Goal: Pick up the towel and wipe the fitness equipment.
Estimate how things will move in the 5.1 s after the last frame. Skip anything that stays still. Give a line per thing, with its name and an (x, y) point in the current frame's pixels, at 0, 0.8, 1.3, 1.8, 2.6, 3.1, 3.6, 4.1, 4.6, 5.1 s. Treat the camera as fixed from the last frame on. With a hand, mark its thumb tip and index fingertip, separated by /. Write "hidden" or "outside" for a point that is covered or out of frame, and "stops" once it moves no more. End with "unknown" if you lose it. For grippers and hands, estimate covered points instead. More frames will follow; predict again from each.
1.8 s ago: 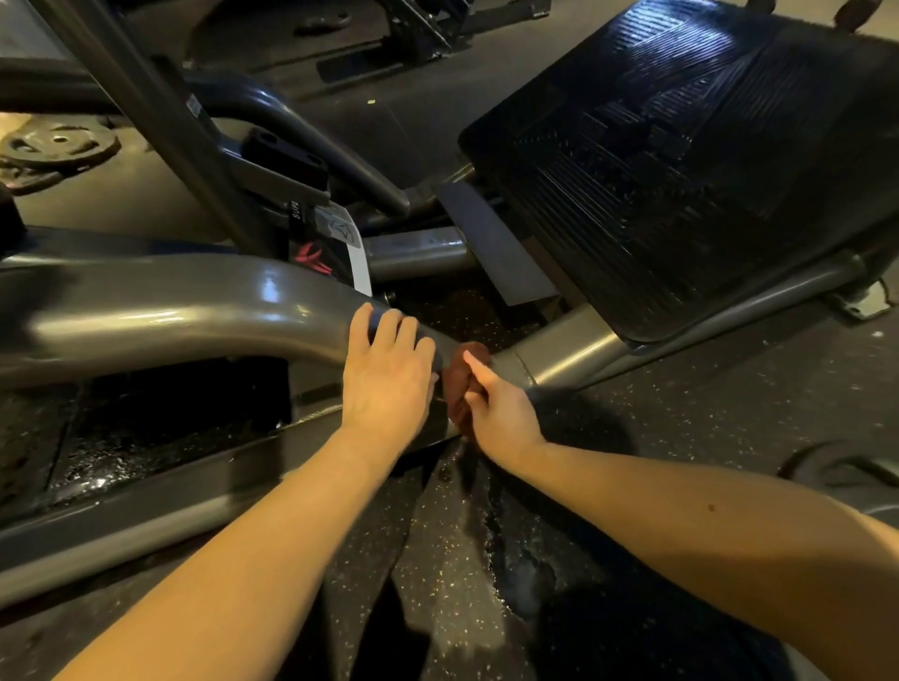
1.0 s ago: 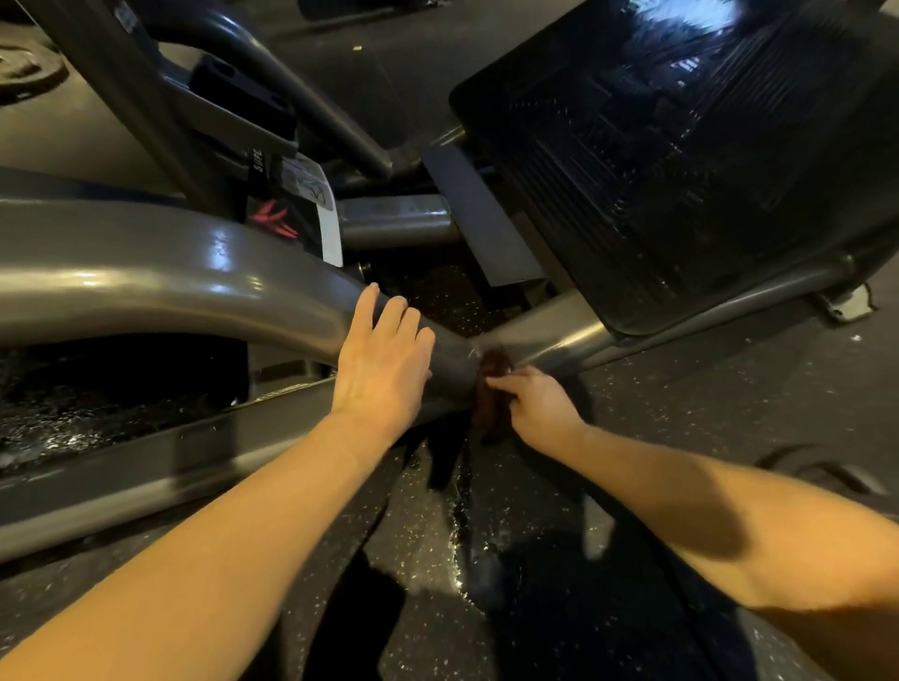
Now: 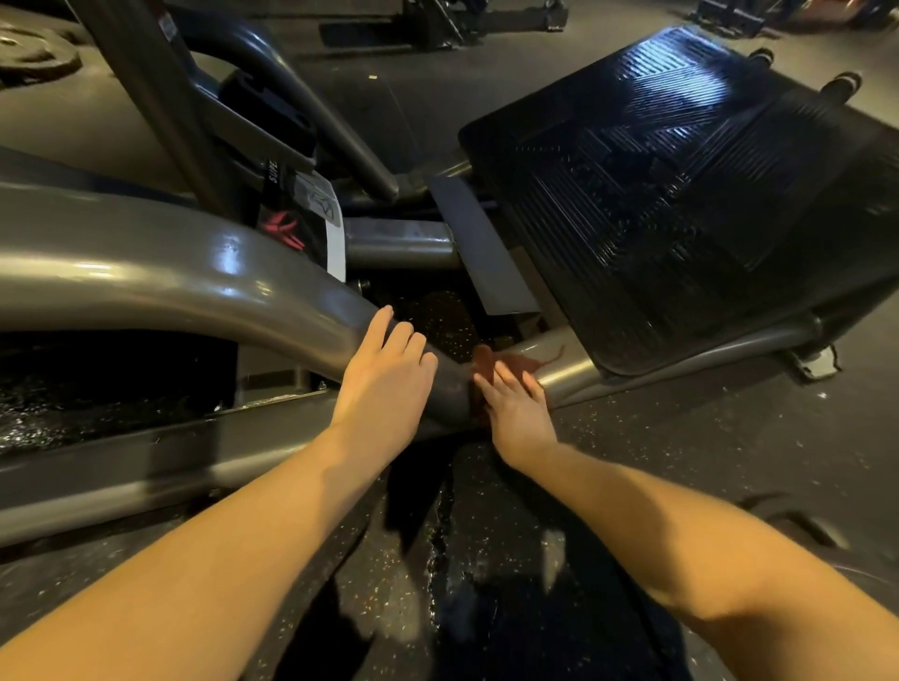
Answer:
reddish-brown towel: (501, 368) (531, 372) (491, 400) (434, 481) (344, 542) (338, 518) (339, 433) (327, 430) (309, 441) (212, 455)
left hand: (417, 388)/(409, 365) (417, 392)/(414, 364) (404, 397)/(410, 372) (354, 475)/(381, 420) (351, 520)/(352, 521) (311, 489)/(301, 504) (247, 487)/(226, 449) (202, 475)/(177, 444) (152, 482)/(118, 446) (111, 495)/(93, 449)
right hand: (494, 408)/(483, 362) (510, 392)/(546, 361) (463, 432)/(505, 394) (452, 498)/(440, 455) (367, 544)/(381, 485) (343, 512)/(341, 488) (320, 475)/(315, 424) (307, 446)/(324, 406) (297, 460)/(313, 412) (199, 484)/(215, 437)

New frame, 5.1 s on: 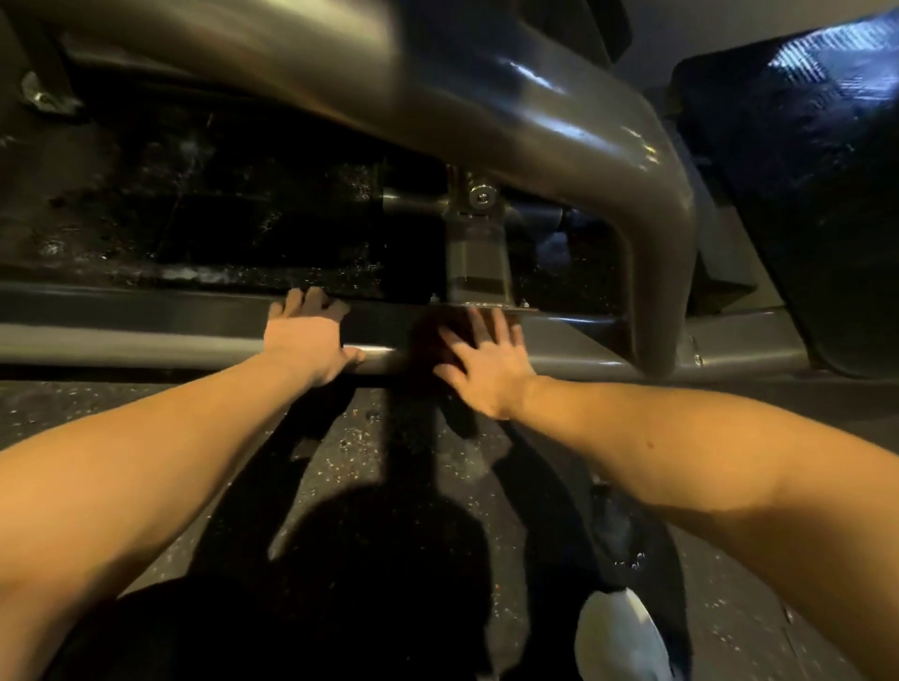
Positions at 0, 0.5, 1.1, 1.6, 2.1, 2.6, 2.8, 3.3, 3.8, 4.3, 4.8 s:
reddish-brown towel: (447, 341) (452, 341) (471, 241) (453, 335) (362, 339) (271, 329) (276, 333) (221, 328) (198, 351) (85, 376) (139, 313)
left hand: (367, 353)/(345, 308) (364, 352)/(328, 315) (350, 369)/(320, 333) (295, 349)/(261, 314) (238, 347)/(187, 328) (216, 345)/(162, 310) (205, 342)/(156, 311) (182, 342)/(130, 317) (169, 337)/(221, 356) (53, 348)/(70, 346) (180, 334)/(181, 299)
right hand: (440, 364)/(444, 325) (446, 346)/(435, 318) (457, 271)/(451, 258) (446, 361)/(431, 334) (373, 380)/(343, 330) (256, 359)/(247, 296) (275, 373)/(253, 306) (222, 375)/(197, 308) (187, 360)/(171, 309) (210, 337)/(210, 288) (264, 342)/(252, 292)

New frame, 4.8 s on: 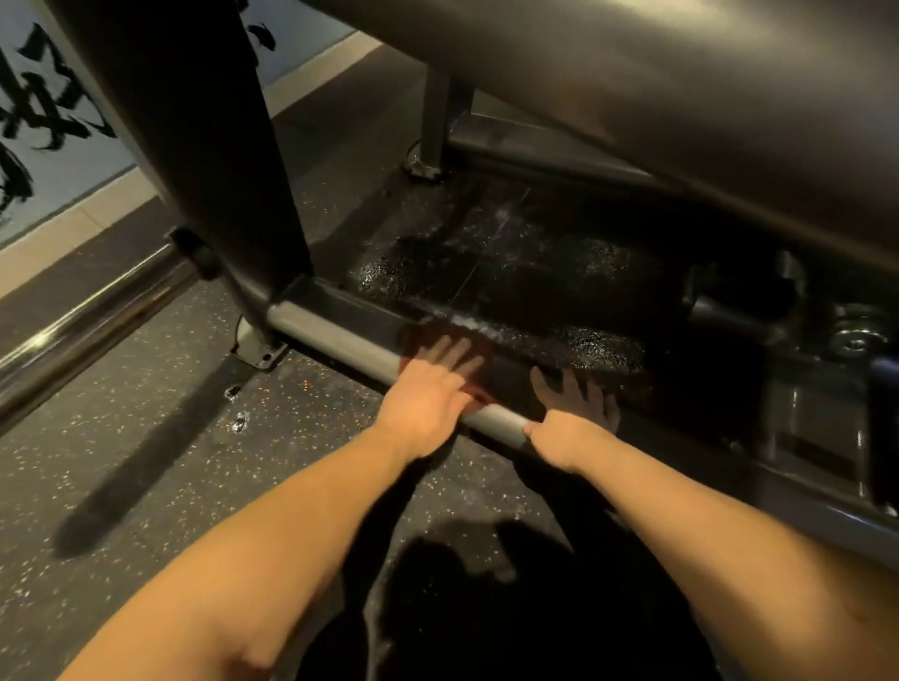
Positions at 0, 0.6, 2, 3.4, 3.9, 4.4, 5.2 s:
reddish-brown towel: (444, 358) (366, 305) (372, 354) (397, 336) (514, 391) (582, 502) (494, 548)
left hand: (467, 389)/(476, 355) (397, 313)/(393, 303) (399, 357)/(403, 353) (438, 331)/(438, 316) (560, 420)/(566, 388) (563, 460)/(557, 495) (467, 534)/(467, 484)
right hand: (531, 421)/(534, 367) (504, 427)/(540, 363) (489, 420)/(499, 353) (486, 423)/(505, 358) (609, 483)/(596, 431) (613, 509)/(586, 506) (516, 533)/(494, 511)

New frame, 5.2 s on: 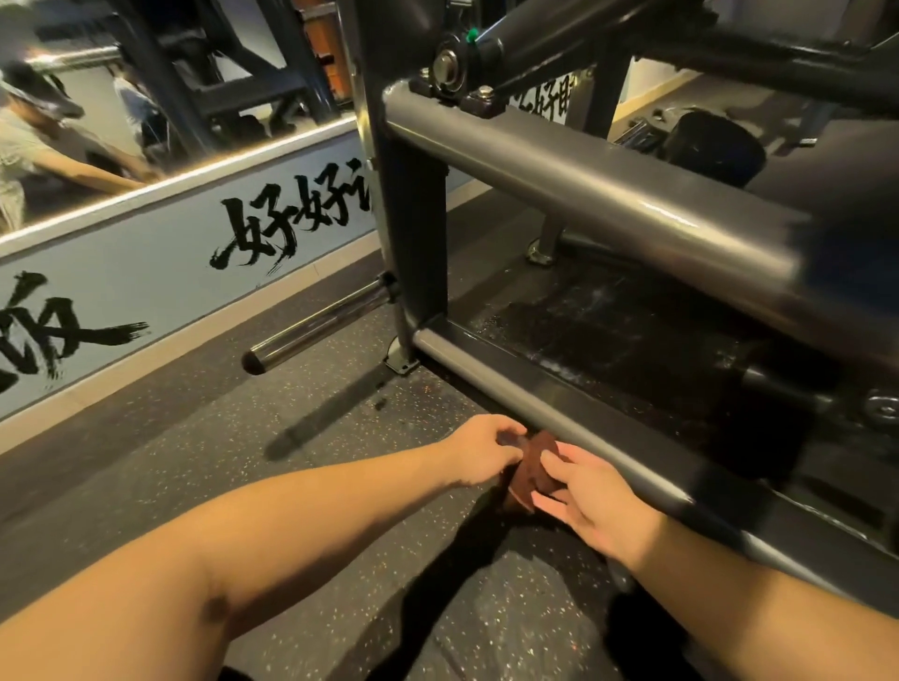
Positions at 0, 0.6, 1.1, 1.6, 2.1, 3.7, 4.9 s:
reddish-brown towel: (532, 470) (494, 478) (416, 427) (291, 291) (314, 313) (318, 320) (354, 289)
left hand: (516, 453)/(522, 432) (438, 482)/(442, 493) (410, 411)/(405, 414) (248, 360)/(246, 355) (253, 352)/(248, 355) (252, 358)/(247, 347) (250, 359)/(246, 348)
right hand: (547, 461)/(536, 448) (512, 439)/(499, 434) (430, 402)/(420, 399) (289, 302)/(288, 299) (294, 336)/(291, 320) (303, 335)/(298, 323) (342, 300)/(347, 308)

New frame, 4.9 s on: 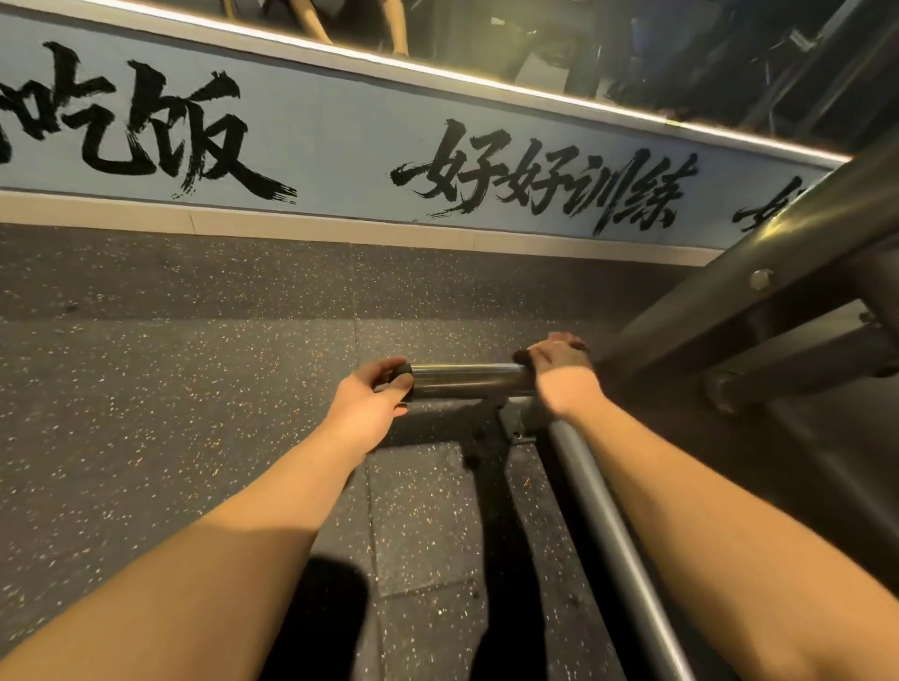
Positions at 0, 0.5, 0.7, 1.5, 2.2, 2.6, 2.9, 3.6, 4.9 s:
reddish-brown towel: (555, 354) (548, 372) (562, 375) (564, 484) (601, 567) (611, 574) (574, 644) hidden hidden
left hand: (404, 378)/(405, 356) (402, 381)/(407, 363) (407, 380)/(408, 362) (513, 434)/(506, 441) (561, 541)/(542, 545) (584, 570)/(559, 544) (590, 594)/(561, 554) unknown
right hand: (534, 358)/(529, 365) (516, 395)/(512, 360) (528, 396)/(534, 370) (576, 499)/(571, 457) (624, 582)/(623, 558) (635, 607)/(639, 604) (682, 661)/(665, 663) unknown

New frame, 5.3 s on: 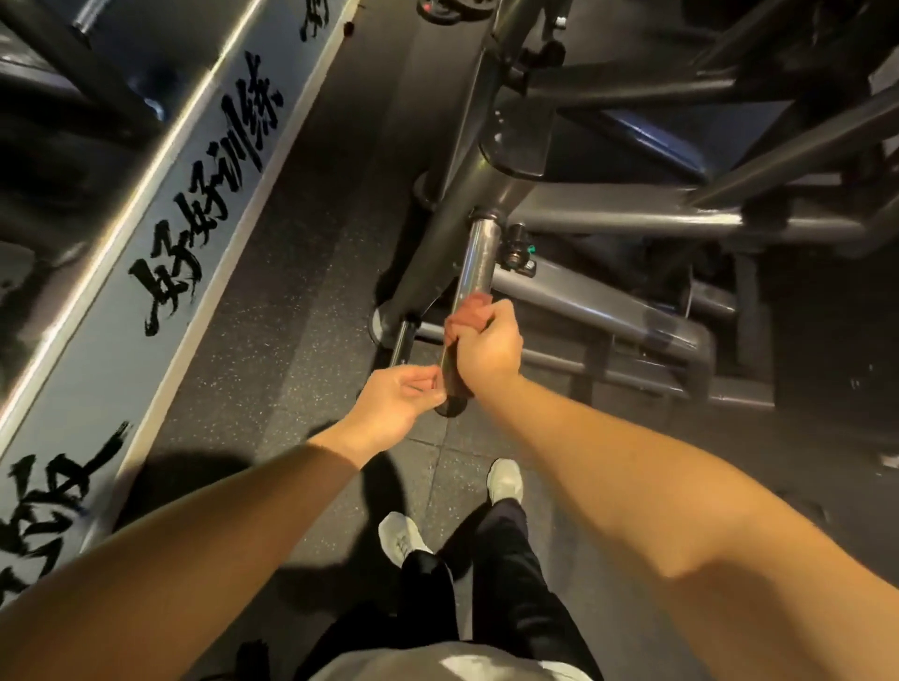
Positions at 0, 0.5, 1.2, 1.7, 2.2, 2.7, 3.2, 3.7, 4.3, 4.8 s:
reddish-brown towel: (468, 316) (461, 360) (498, 403) (424, 344) (457, 361) (487, 273) (491, 244) (469, 314) (380, 242) (389, 171)
left hand: (442, 399)/(441, 370) (435, 397)/(434, 395) (425, 387)/(429, 380) (423, 313)/(416, 320) (453, 367)/(451, 357) (480, 262)/(478, 265) (497, 235)/(470, 239) (461, 306)/(452, 303) (378, 226)/(375, 237) (375, 152)/(364, 157)
right hand: (465, 326)/(471, 320) (455, 342)/(485, 343) (504, 411)/(516, 400) (477, 379)/(446, 345) (491, 369)/(464, 357) (465, 351)/(470, 346) (471, 359)/(480, 344) (476, 335)/(484, 340) (391, 247)/(400, 233) (383, 176)/(409, 156)

